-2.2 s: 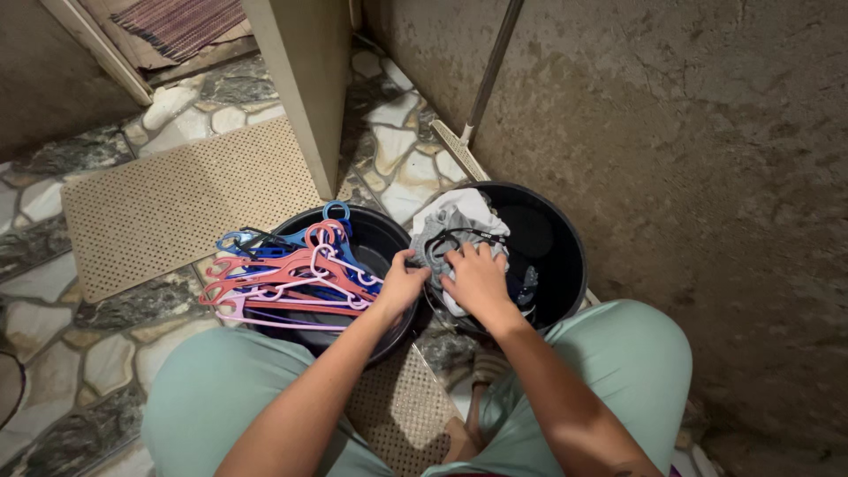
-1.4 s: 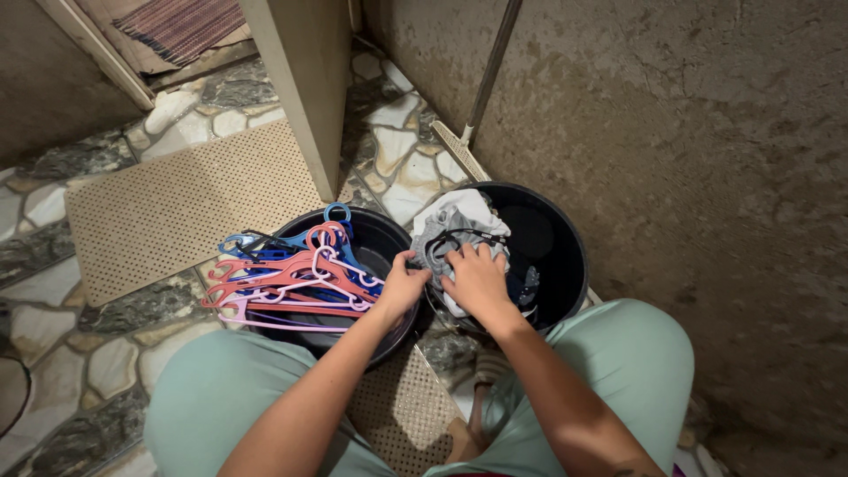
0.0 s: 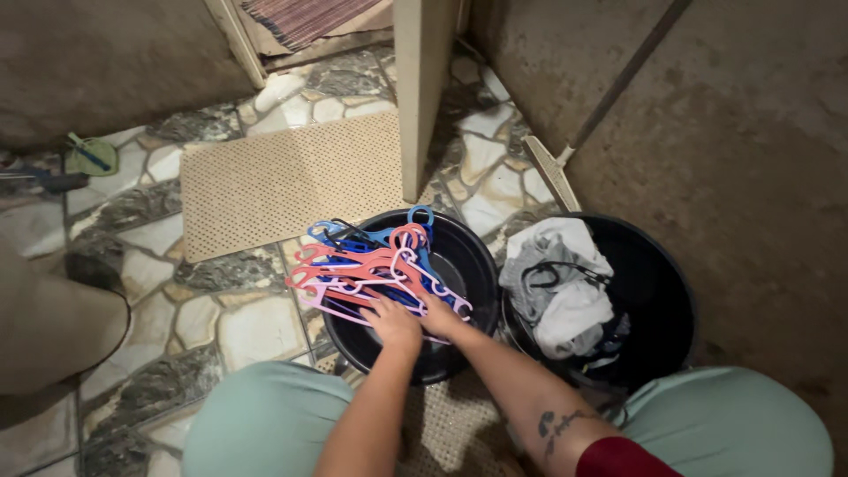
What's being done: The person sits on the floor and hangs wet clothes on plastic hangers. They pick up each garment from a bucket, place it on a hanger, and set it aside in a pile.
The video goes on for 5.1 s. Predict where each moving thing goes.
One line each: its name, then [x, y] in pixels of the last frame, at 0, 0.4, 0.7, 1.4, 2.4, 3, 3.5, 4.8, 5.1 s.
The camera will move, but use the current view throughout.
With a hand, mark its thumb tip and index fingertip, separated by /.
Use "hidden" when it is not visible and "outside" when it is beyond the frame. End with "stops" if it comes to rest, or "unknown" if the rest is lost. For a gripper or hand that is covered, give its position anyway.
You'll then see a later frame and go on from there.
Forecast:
light pink plastic hanger: [382, 297] [374, 305] [415, 278] [643, 226] [828, 181] [803, 143] [822, 262] [632, 265] [633, 268]
gray shorts: [556, 285] [556, 285] [556, 285] [556, 285] [480, 235] [551, 302] [490, 287] [393, 304] [387, 306]
left hand: [405, 313]/[390, 301] [404, 302]/[386, 282] [406, 234]/[386, 221] [569, 272]/[575, 252] [554, 179]/[542, 159] [469, 264]/[484, 208] [493, 180]/[483, 159] [403, 198]/[403, 207] [387, 230]/[393, 220]
right hand: [410, 317]/[418, 293] [400, 316]/[401, 309] [445, 264]/[447, 260] [597, 228]/[578, 221] [625, 240]/[636, 204] [623, 202]/[656, 202] [588, 282]/[632, 242] [642, 226]/[627, 244] [659, 220]/[627, 244]

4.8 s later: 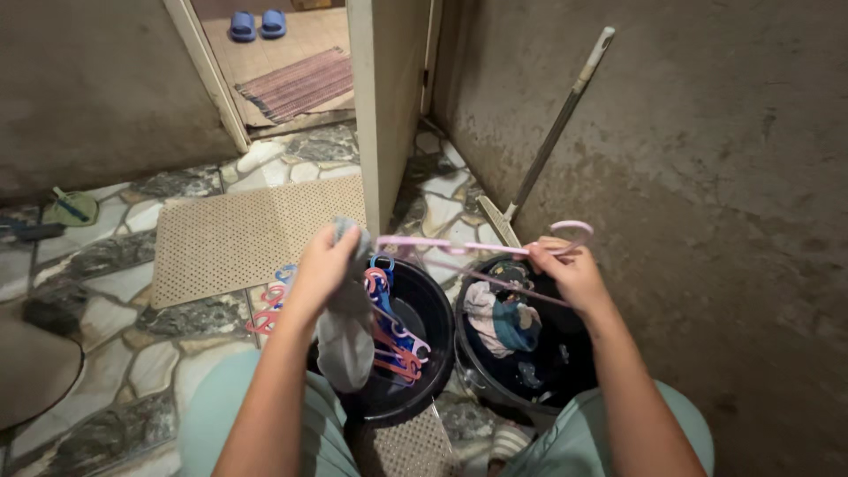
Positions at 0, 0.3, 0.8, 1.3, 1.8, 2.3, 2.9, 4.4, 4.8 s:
light pink plastic hanger: [501, 262] [499, 263] [492, 279] [503, 268] [486, 271] [496, 230] [436, 166] [524, 264] [463, 192]
gray shorts: [344, 315] [338, 313] [377, 335] [381, 312] [376, 326] [382, 316] [390, 293] [472, 299] [479, 297]
left hand: [354, 229]/[356, 238] [340, 252]/[345, 246] [352, 260]/[356, 244] [359, 252]/[358, 236] [378, 249]/[386, 235] [400, 245]/[393, 236] [322, 233]/[314, 209] [403, 270]/[397, 266] [412, 287]/[410, 278]
right hand: [532, 248]/[526, 264] [541, 242]/[524, 263] [531, 256]/[520, 283] [545, 245]/[532, 273] [525, 250]/[512, 280] [525, 259]/[570, 241] [474, 290]/[484, 281] [579, 228]/[566, 222] [569, 234]/[583, 220]

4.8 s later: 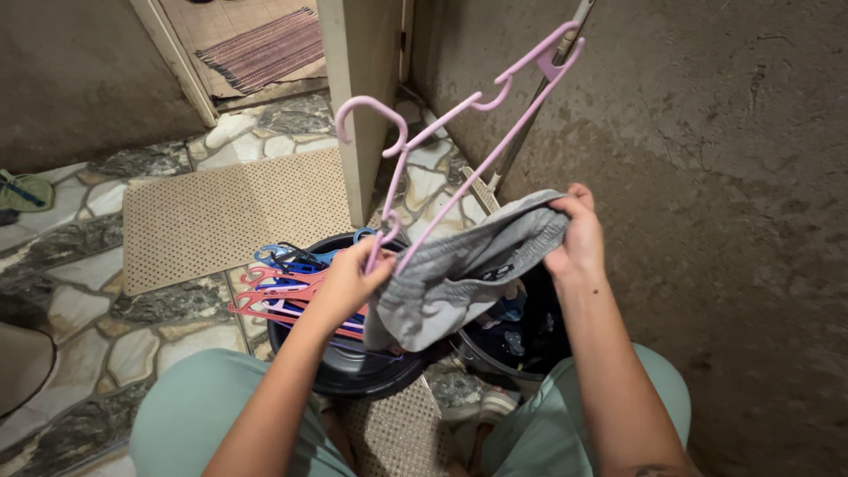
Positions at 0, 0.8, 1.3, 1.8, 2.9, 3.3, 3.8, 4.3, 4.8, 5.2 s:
light pink plastic hanger: [444, 162] [473, 223] [469, 191] [528, 212] [392, 117] [490, 148] [531, 127] [591, 127] [534, 143] [526, 137]
gray shorts: [464, 272] [450, 280] [427, 285] [416, 310] [446, 274] [443, 283] [440, 288] [435, 260] [428, 290] [432, 284]
left hand: [394, 264]/[391, 255] [359, 274]/[366, 263] [359, 266]/[362, 251] [397, 260]/[400, 251] [391, 238]/[398, 240] [409, 246]/[414, 237] [423, 269]/[380, 216] [380, 225]/[380, 229] [400, 248]/[398, 242] [413, 248]/[388, 219]
right hand: [554, 204]/[569, 188] [598, 191]/[603, 194] [525, 208]/[530, 187] [416, 279]/[416, 265] [484, 233]/[466, 231] [453, 234]/[445, 226] [463, 226]/[457, 219] [498, 206]/[490, 204] [463, 227]/[453, 230] [465, 228]/[455, 230]

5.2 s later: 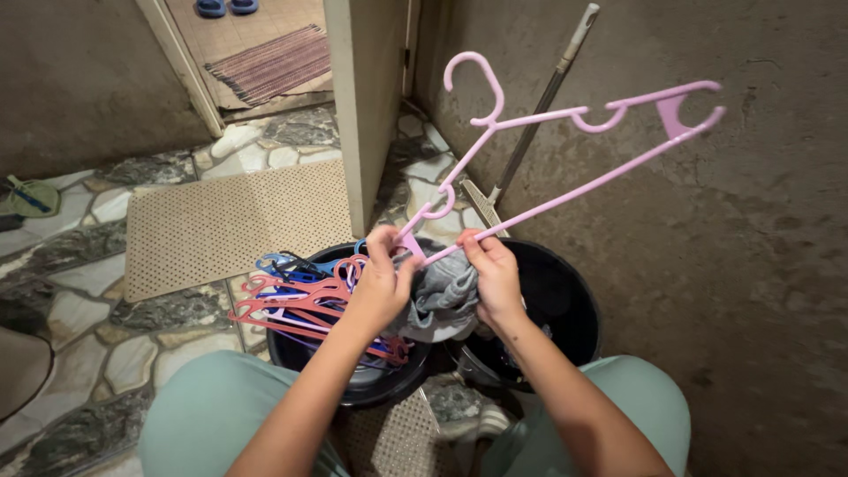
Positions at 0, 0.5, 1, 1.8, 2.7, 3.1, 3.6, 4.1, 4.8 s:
light pink plastic hanger: [530, 152] [495, 183] [472, 205] [500, 212] [508, 205] [541, 174] [566, 168] [536, 189] [527, 188]
gray shorts: [437, 294] [422, 286] [417, 288] [456, 288] [442, 313] [462, 280] [438, 270] [431, 288] [439, 293]
left hand: [418, 258]/[395, 230] [381, 235]/[368, 235] [361, 248]/[343, 245] [410, 284]/[393, 274] [408, 273]/[396, 262] [427, 312]/[416, 302] [354, 228]/[373, 234] [372, 257]/[375, 245] [403, 267]/[391, 248]
right hand: [470, 240]/[460, 242] [457, 276]/[456, 228] [498, 257]/[489, 231] [525, 215]/[524, 207] [464, 240]/[452, 248] [523, 207]/[502, 227] [551, 212]/[519, 217] [506, 239]/[478, 252] [500, 243]/[475, 259]

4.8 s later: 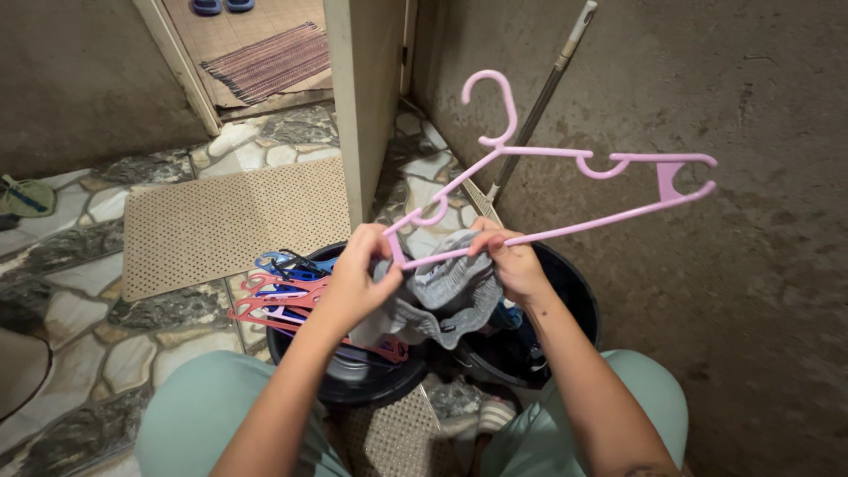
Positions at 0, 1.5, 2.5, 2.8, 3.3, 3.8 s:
light pink plastic hanger: [523, 186] [432, 203] [415, 201] [395, 220] [361, 223] [422, 286]
gray shorts: [437, 291] [419, 283] [410, 278] [378, 293] [324, 287] [386, 303]
left hand: [402, 266]/[389, 248] [299, 239]/[294, 235] [303, 247]/[291, 251] [266, 236]/[248, 245] [207, 244]/[255, 222] [377, 306]/[398, 310]
right hand: [498, 241]/[473, 257] [552, 220]/[558, 208] [553, 202]/[576, 187] [441, 221]/[439, 213] [410, 256]/[406, 270] [426, 327]/[419, 338]

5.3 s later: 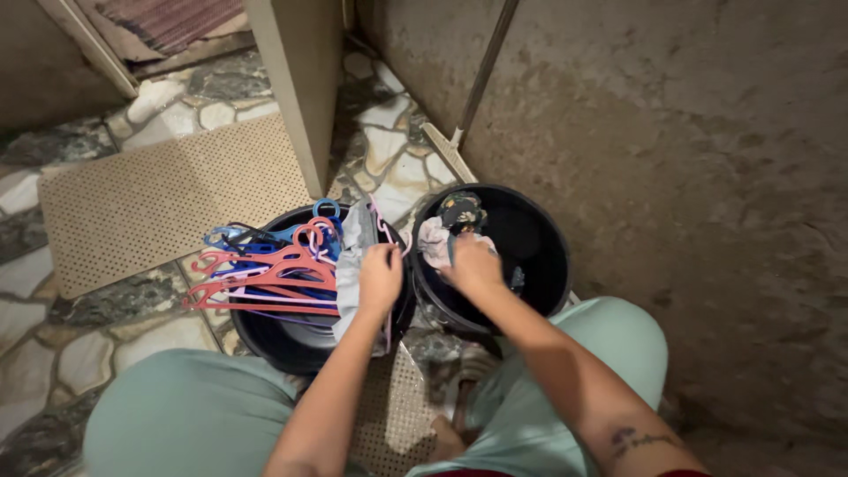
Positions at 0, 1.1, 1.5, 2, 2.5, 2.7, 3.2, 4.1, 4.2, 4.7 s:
light pink plastic hanger: [392, 258] [392, 391] stops
gray shorts: [360, 272] [359, 383] stops
pale pink shorts with teal waistband: [450, 246] [433, 200] [351, 271] [319, 223] [337, 271] [299, 282] [333, 340] [328, 340] [323, 337] [262, 284]
coral red plastic hanger: [276, 276] [276, 276] [276, 276] [276, 276] [276, 276] [283, 276] [291, 276] [293, 222] [318, 202] [398, 186]
left hand: [395, 251]/[394, 250] [349, 141]/[344, 116] [271, 139]/[257, 120] [162, 128]/[146, 111] [300, 205]/[262, 147] [236, 185]/[220, 162] [309, 313]/[305, 317] [314, 312]/[309, 309] [303, 285]/[293, 287] [214, 206]/[220, 204]
right hand: [443, 272]/[456, 250] [493, 185]/[487, 152] [453, 196]/[455, 189] [430, 139]/[445, 129] [304, 189]/[286, 144] [330, 252]/[330, 210] [347, 278]/[338, 278] [335, 219]/[333, 225] [365, 191]/[353, 205] [425, 207]/[413, 169]

